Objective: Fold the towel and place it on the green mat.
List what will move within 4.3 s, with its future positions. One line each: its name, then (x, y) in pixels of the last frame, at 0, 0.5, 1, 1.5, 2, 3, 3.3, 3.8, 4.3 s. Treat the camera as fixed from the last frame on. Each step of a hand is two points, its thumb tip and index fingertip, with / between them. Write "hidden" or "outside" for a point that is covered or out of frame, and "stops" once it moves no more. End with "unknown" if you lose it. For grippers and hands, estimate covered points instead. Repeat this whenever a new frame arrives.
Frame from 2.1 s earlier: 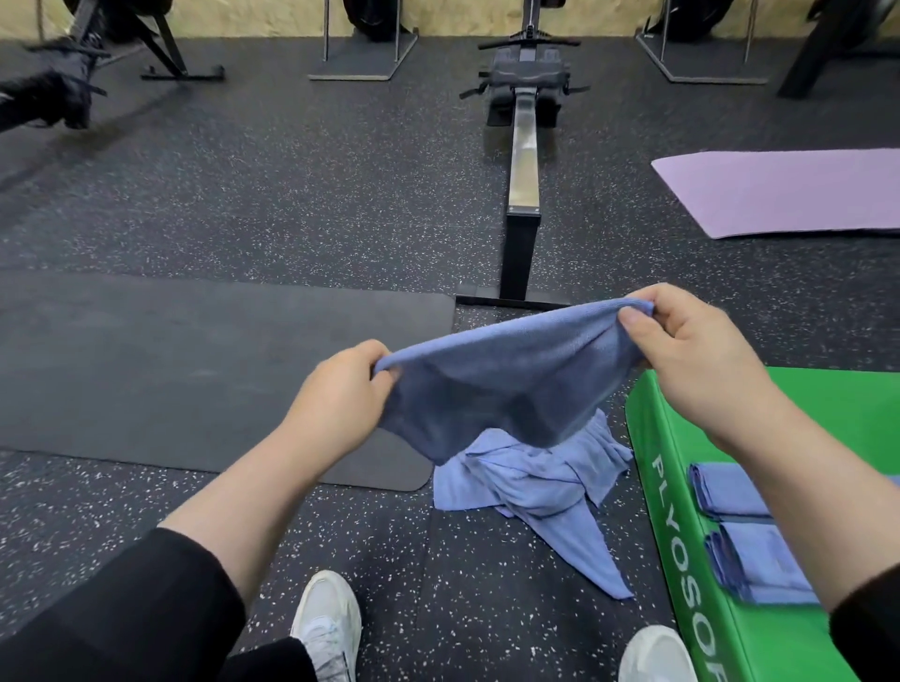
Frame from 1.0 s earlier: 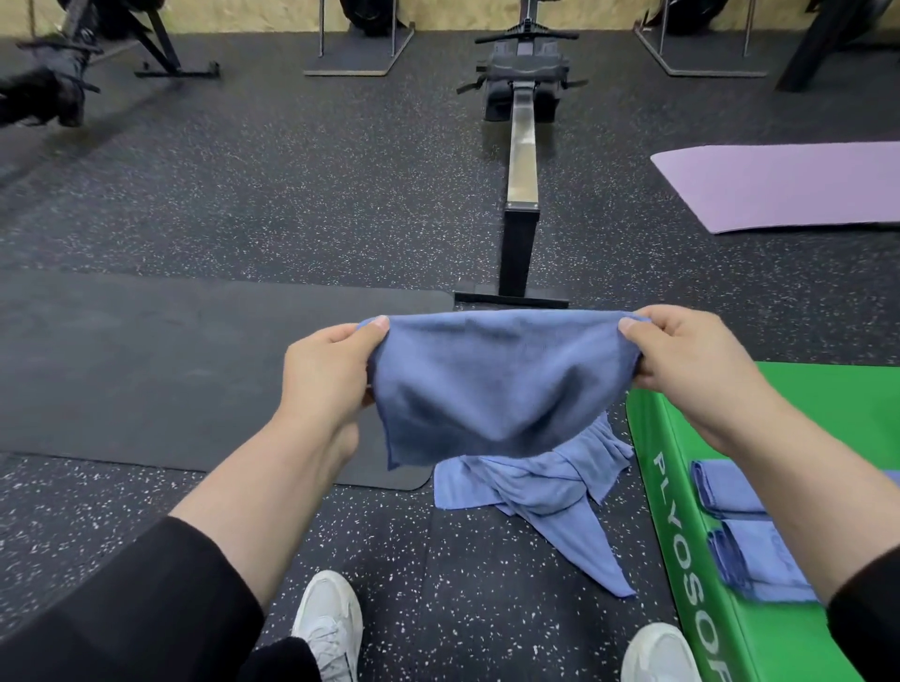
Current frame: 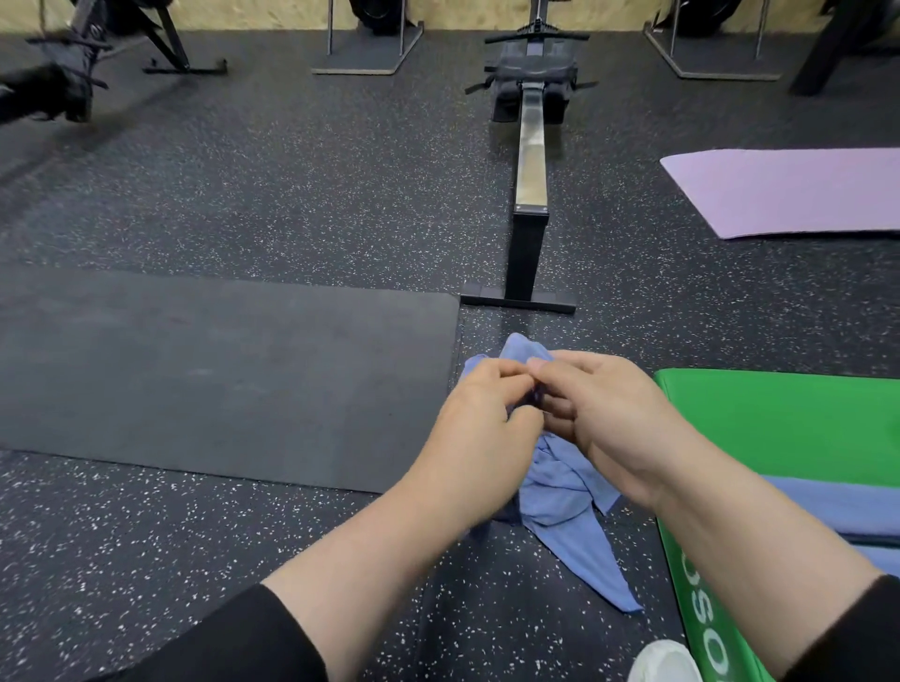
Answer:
blue towel: (526, 394) (531, 424) (508, 399) (544, 435) (493, 407) (523, 397) (520, 423) (550, 421) (558, 395)
left hand: (517, 406)/(552, 405) (495, 420)/(485, 400) (456, 366)/(437, 364) (500, 371)/(475, 387) (473, 359)/(477, 341) (482, 354)/(472, 294) (522, 391)/(515, 394) (517, 532)/(509, 509) (457, 480)/(442, 469)
right hand: (525, 369)/(519, 389) (572, 375)/(542, 382) (594, 352)/(570, 361) (571, 349)/(550, 360) (519, 378)/(495, 371) (563, 357)/(539, 346) (546, 376)/(531, 353) (657, 317)/(642, 310) (702, 362)/(687, 356)

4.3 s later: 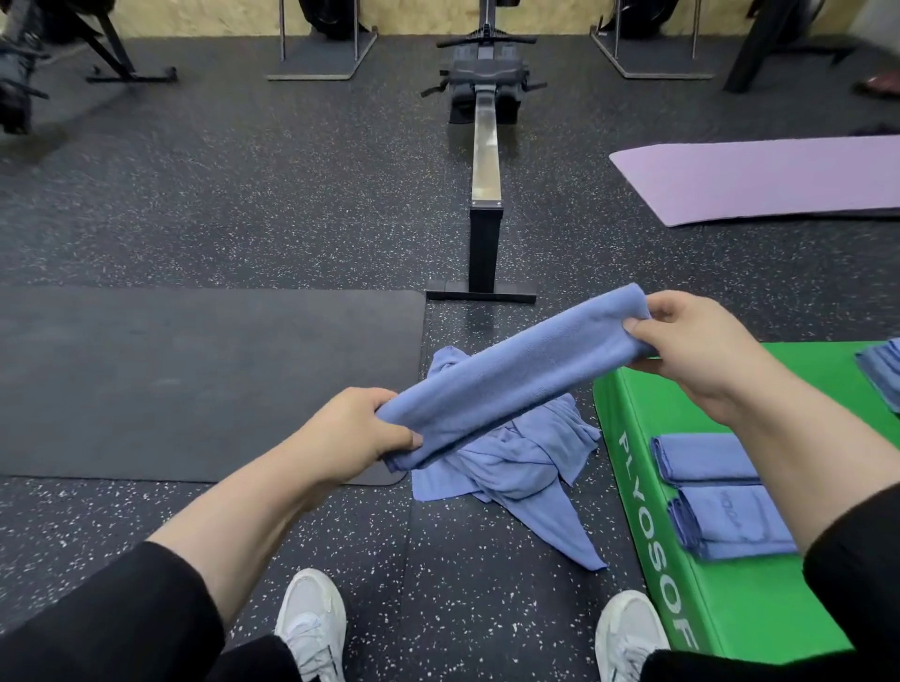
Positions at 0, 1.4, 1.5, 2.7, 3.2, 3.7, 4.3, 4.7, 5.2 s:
blue towel: (517, 373) (882, 450) (880, 447) (658, 492) stops
blue towel: (517, 447) (517, 447) (517, 447) (517, 447) (517, 447) (517, 447) (493, 412) (501, 397) (497, 446)
left hand: (418, 442)/(404, 435) (687, 462)/(686, 451) (709, 466)/(698, 455) (756, 530)/(740, 502) (515, 428)/(502, 428) (449, 426)/(441, 433) (459, 383)/(451, 383) (460, 309)/(455, 343) (467, 330)/(460, 356)
right hand: (626, 324)/(614, 319) (895, 475)/(880, 471) outside/(883, 475) (824, 498)/(851, 472) (580, 420)/(586, 416) (493, 437)/(492, 414) (500, 357)/(504, 362) (518, 305)/(518, 312) (495, 354)/(501, 347)

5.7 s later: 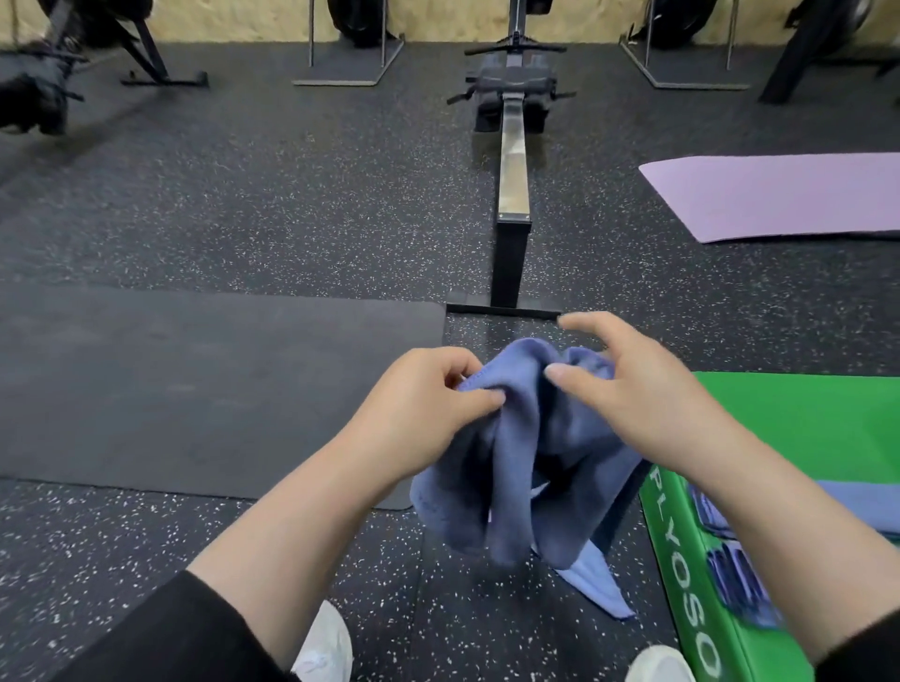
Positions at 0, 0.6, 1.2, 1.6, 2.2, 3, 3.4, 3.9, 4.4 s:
blue towel: (532, 457) (533, 486) (532, 455) (515, 497) (541, 417) (521, 483) (497, 429) (523, 485) (501, 418)
left hand: (497, 396)/(479, 406) (508, 393)/(481, 432) (494, 399)/(495, 421) (502, 393)/(492, 422) (459, 339)/(450, 371) (514, 395)/(517, 405) (436, 344)/(434, 364) (504, 389)/(493, 411) (456, 360)/(461, 335)
right hand: (549, 372)/(549, 339) (509, 396)/(509, 388) (523, 406)/(504, 351) (502, 416)/(509, 421) (559, 390)/(538, 360) (510, 392)/(508, 399) (583, 376)/(569, 381) (518, 389)/(507, 390) (561, 383)/(539, 399)

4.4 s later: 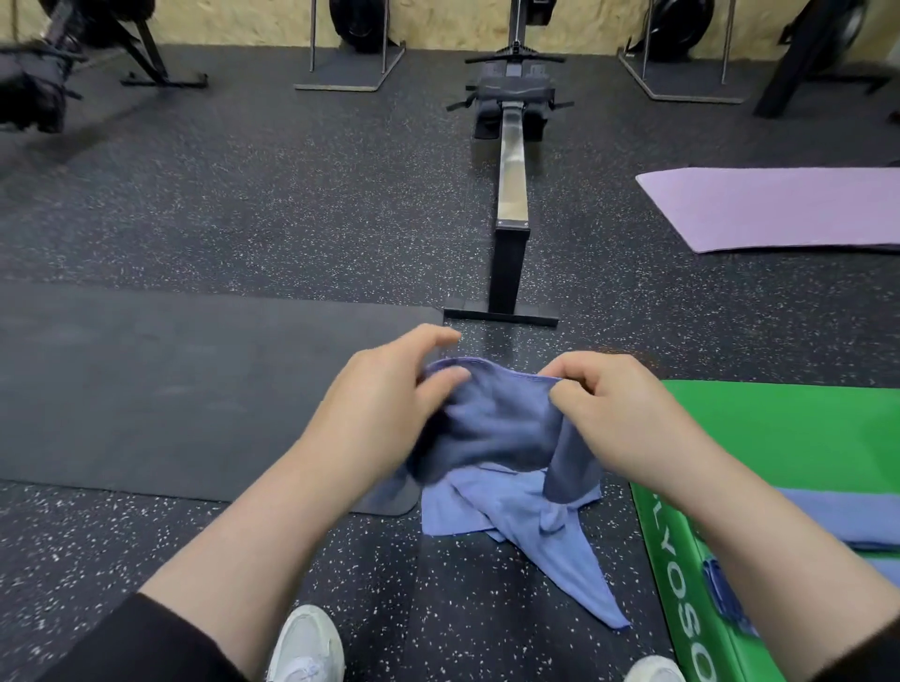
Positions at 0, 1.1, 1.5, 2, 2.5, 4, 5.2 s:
blue towel: (499, 425) (503, 444) (499, 476) (508, 460) (524, 487) (524, 440) (505, 409)
left hand: (457, 366)/(462, 341) (494, 382)/(505, 329) (498, 386)/(507, 376) (513, 397)/(541, 396) (518, 439)/(509, 445) (398, 438)/(399, 436) (336, 334)/(352, 352)
right hand: (561, 390)/(539, 406) (520, 377)/(509, 414) (523, 381)/(486, 395) (523, 373)/(482, 390) (546, 395)/(524, 413) (604, 361)/(588, 363) (675, 345)/(656, 352)

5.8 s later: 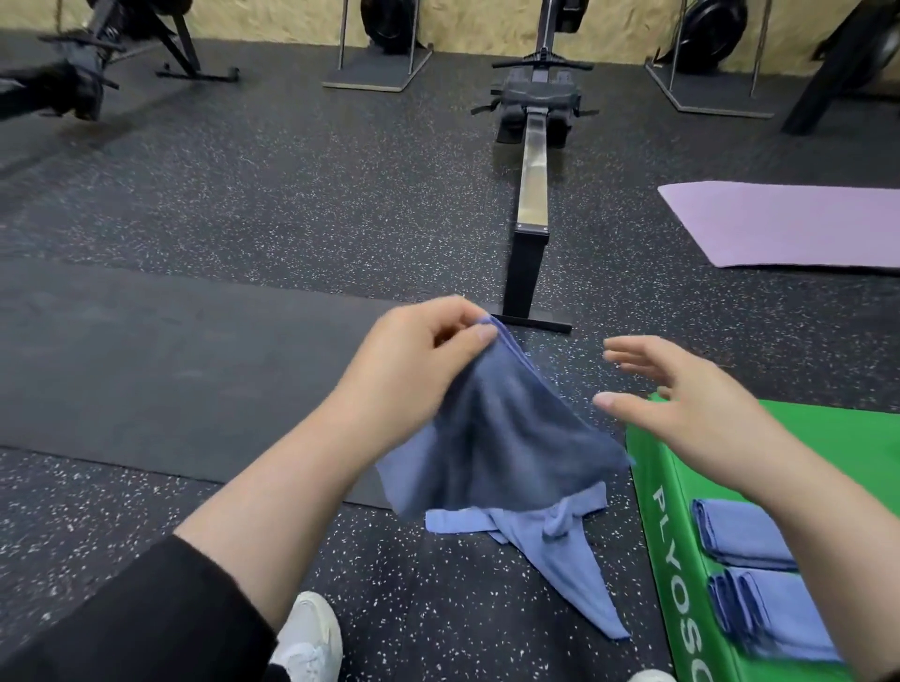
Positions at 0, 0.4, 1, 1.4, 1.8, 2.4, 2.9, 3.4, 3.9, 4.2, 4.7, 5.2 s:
blue towel: (503, 436) (467, 448) (520, 429) (525, 434) (526, 433) (493, 457) (542, 408) (525, 449) (525, 434) (499, 454) (481, 409) (486, 449)
left hand: (487, 327)/(488, 342) (502, 364)/(490, 370) (402, 418)/(387, 432) (366, 359)/(371, 375) (389, 346)/(384, 368) (483, 375)/(494, 386) (521, 414)/(550, 426) (491, 420)/(481, 402) (478, 441)/(447, 441) (452, 387)/(424, 400) (420, 339)/(429, 303) (456, 360)/(442, 395)
right hand: (593, 407)/(598, 352) (517, 355)/(504, 362) (612, 320)/(603, 336) (676, 339)/(662, 362) (660, 341)/(655, 376) (504, 367)/(510, 406) (524, 383)/(521, 394) (558, 368)/(525, 369) (568, 377)/(539, 381) (571, 392)/(551, 403) (566, 353)/(557, 369) (528, 376)/(534, 393)

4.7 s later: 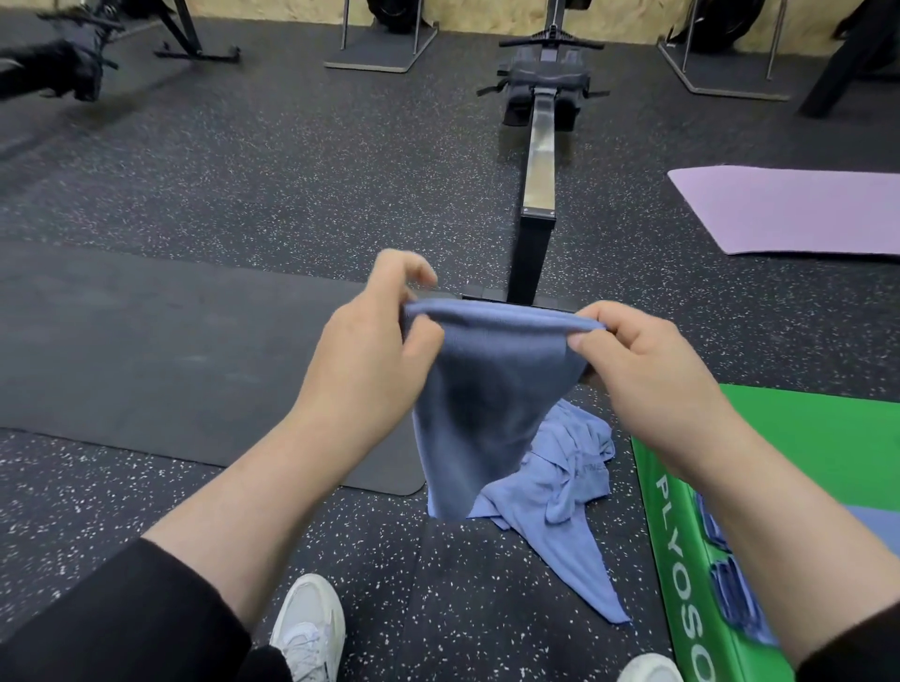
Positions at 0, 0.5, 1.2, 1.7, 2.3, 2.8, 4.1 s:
blue towel: (485, 394) (490, 435) (492, 407) (507, 396) (529, 427) (565, 434) (884, 514)
left hand: (423, 321)/(432, 284) (460, 344)/(445, 380) (480, 346)/(482, 403) (455, 348)/(483, 370) (539, 448)/(526, 438) (496, 534)/(483, 510) (755, 491)/(753, 483)
right hand: (574, 338)/(565, 354) (535, 361)/(540, 379) (496, 368)/(507, 411) (539, 351)/(527, 356) (556, 339)/(547, 340) (695, 309)/(673, 306) outside

